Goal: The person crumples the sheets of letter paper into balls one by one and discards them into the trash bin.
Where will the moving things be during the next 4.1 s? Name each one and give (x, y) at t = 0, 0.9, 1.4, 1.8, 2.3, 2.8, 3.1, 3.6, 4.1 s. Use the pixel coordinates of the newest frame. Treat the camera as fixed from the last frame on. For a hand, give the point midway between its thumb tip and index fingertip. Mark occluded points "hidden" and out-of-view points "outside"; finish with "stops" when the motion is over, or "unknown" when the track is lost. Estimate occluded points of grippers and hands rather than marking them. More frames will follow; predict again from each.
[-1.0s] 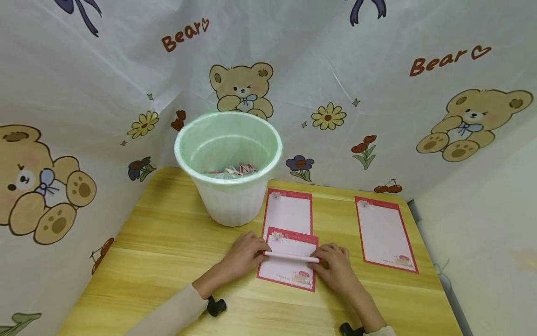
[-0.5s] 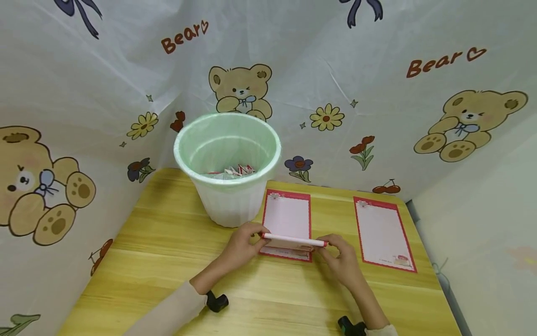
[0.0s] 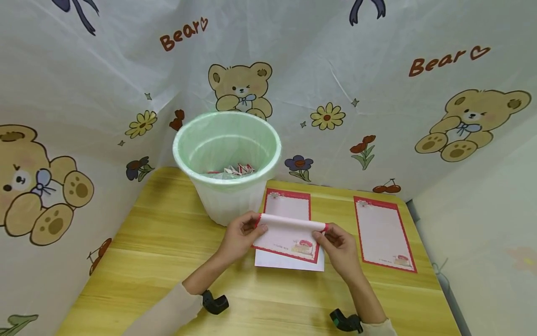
red-bordered letter paper: (290, 233) (286, 237) (287, 239) (286, 252) (283, 252) (281, 251) (279, 249) (279, 247) (281, 245)
right hand: (319, 233) (319, 232) (320, 233) (307, 237) (289, 230) (286, 243) (288, 243) (291, 238) (293, 237)

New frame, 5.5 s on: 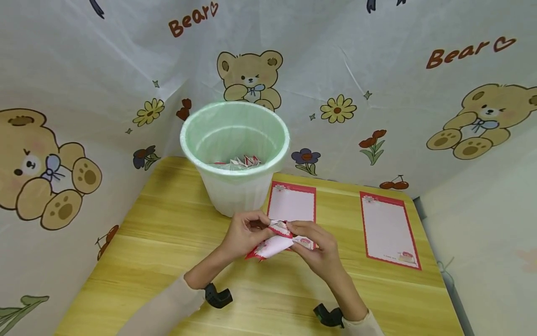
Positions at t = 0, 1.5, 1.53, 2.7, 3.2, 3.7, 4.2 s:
left hand: (278, 231) (281, 237) (281, 236) (282, 239) (277, 231) (288, 237) (282, 232)
right hand: (291, 238) (292, 235) (292, 235) (290, 239) (305, 230) (300, 232) (292, 233)

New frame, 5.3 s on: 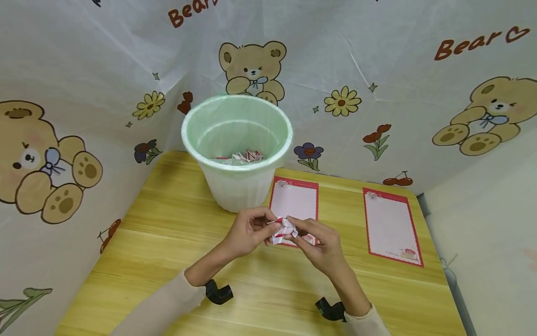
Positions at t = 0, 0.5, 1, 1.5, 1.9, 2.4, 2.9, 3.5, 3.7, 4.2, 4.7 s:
red-bordered letter paper: (285, 231) (287, 228) (285, 230) (287, 235) (284, 243) (281, 237) (284, 234) (287, 231) (285, 230) stops
left hand: (283, 229) (285, 227) (286, 230) (283, 233) (283, 241) (282, 236) (283, 229) (286, 240) (286, 238) (284, 228) (280, 228)

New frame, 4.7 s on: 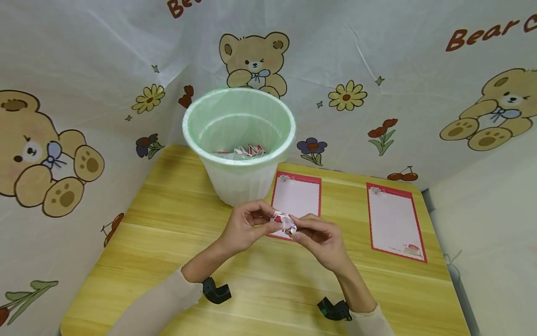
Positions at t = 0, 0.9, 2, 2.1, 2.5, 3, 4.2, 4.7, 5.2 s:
red-bordered letter paper: (284, 223) (280, 224) (271, 224) (270, 225) (271, 227) (269, 229) (259, 213) (254, 208) (249, 201)
left hand: (283, 225) (280, 228) (270, 229) (269, 230) (271, 232) (268, 234) (259, 218) (253, 213) (247, 205)
right hand: (296, 230) (292, 230) (307, 174) (305, 169) (303, 141) (292, 130) stops

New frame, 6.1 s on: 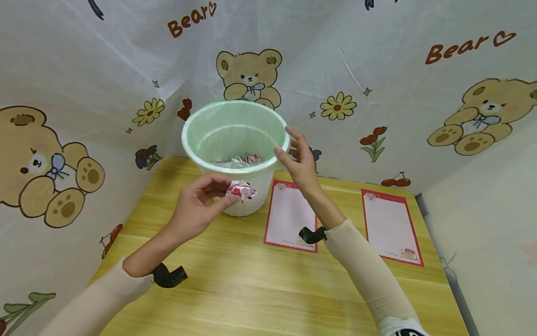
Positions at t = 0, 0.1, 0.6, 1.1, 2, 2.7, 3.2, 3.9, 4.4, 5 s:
red-bordered letter paper: (241, 190) (239, 185) (233, 168) (224, 154) (214, 126) (227, 123) (232, 143) hidden hidden hidden
left hand: (238, 193) (237, 189) (230, 170) (223, 156) (213, 127) (228, 123) (227, 122) (217, 121) (198, 124) (181, 139)
right hand: (285, 140) (285, 139) (285, 139) (286, 140) (286, 140) (286, 141) (286, 140) (287, 140) (297, 145) (308, 171)

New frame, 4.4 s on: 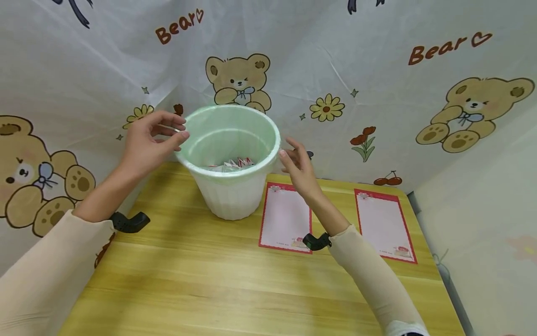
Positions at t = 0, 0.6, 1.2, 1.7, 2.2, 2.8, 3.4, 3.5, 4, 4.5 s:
red-bordered letter paper: (287, 217) (287, 217) (287, 217) (287, 217) (287, 216) (285, 222) (283, 237) (283, 239) (278, 247) (278, 247)
left hand: (187, 128) (171, 144) (175, 179) (208, 207) (226, 221) (243, 230) (252, 235) (253, 236) (259, 245) (263, 248)
right hand: (287, 147) (300, 172) (303, 202) (305, 208) (305, 214) (304, 220) (302, 237) (302, 239) (298, 247) (299, 246)

